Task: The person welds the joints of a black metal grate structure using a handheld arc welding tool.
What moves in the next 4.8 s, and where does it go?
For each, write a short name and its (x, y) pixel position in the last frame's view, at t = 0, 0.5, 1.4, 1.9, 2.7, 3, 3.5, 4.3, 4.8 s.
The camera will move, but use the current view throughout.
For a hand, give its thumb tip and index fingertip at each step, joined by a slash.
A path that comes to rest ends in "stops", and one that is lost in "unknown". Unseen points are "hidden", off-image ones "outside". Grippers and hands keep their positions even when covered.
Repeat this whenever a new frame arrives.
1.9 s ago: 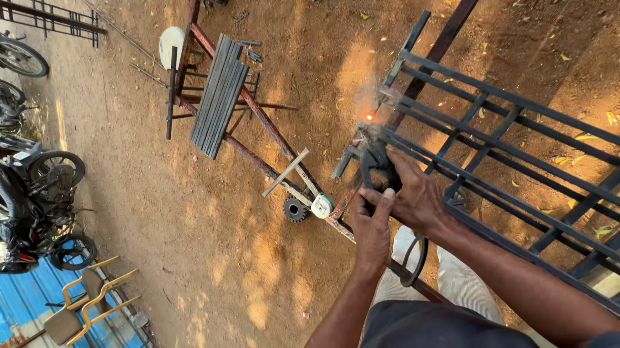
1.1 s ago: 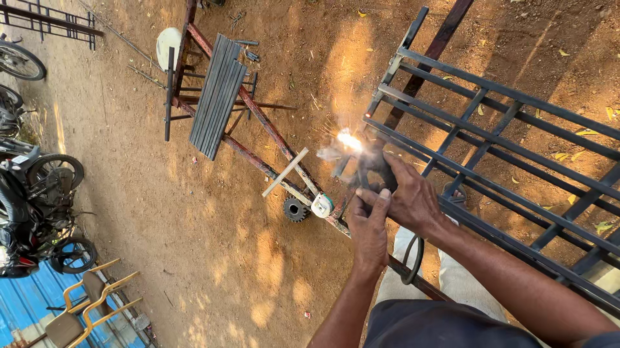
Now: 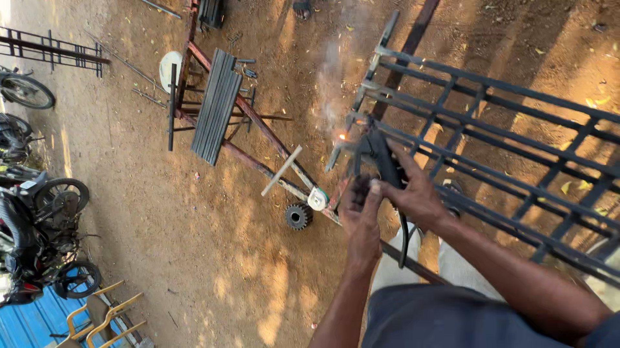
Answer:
black welding electrode holder: (381, 155) (536, 298) hidden outside outside outside outside outside outside
small dark welding glass: (360, 191) (462, 304) outside outside outside outside outside outside outside
left hand: (377, 189)/(375, 180) (481, 320)/(490, 299) outside outside outside outside outside outside outside
right hand: (374, 189)/(390, 145) (534, 312)/(516, 287) unknown

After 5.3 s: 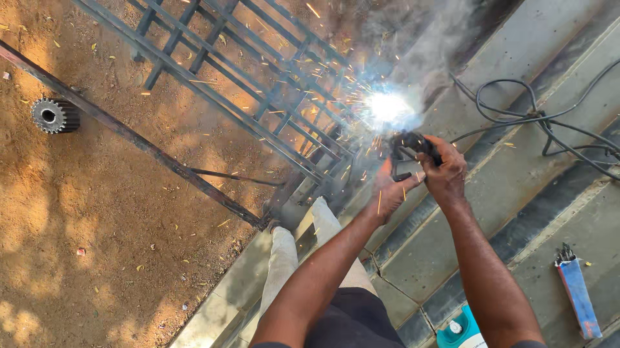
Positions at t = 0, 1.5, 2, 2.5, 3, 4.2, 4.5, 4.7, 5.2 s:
black welding electrode holder: (417, 144) (398, 162) (401, 169) (377, 175) (386, 170) (385, 178) (375, 190) stops
small dark welding glass: (403, 169) (385, 185) (383, 195) (370, 202) (375, 200) (377, 203) (371, 214) stops
left hand: (422, 175)/(411, 157) (405, 194)/(392, 176) (401, 205)/(388, 183) (385, 210)/(370, 186) (393, 207)/(380, 187) (393, 212)/(378, 188) (388, 223)/(368, 196) stops
right hand: (420, 156)/(427, 138) (400, 171)/(401, 156) (402, 178)/(407, 163) (385, 185)/(387, 171) (393, 180)/(396, 167) (391, 188)/(395, 176) (381, 199)/(385, 187) stops

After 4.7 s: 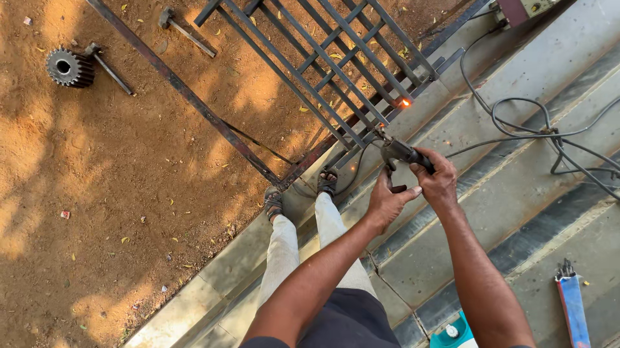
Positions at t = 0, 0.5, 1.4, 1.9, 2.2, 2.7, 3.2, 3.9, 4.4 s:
black welding electrode holder: (404, 153) (406, 155) (409, 154) (417, 161) (405, 170) (419, 155) stops
small dark welding glass: (397, 181) (396, 180) (396, 177) (406, 184) (398, 194) (414, 175) (414, 180) stops
left hand: (419, 188)/(392, 163) (419, 188)/(396, 163) (417, 185)/(400, 161) (426, 193)/(404, 169) (422, 200)/(397, 177) (434, 178)/(408, 161) (432, 184)/(417, 170) (429, 186)/(413, 168) (427, 185)/(409, 168)
right hand: (410, 165)/(417, 150) (411, 166)/(416, 151) (411, 163)/(416, 149) (422, 171)/(426, 156) (414, 182)/(420, 166) (424, 164)/(430, 150) (424, 168)/(429, 154) stops

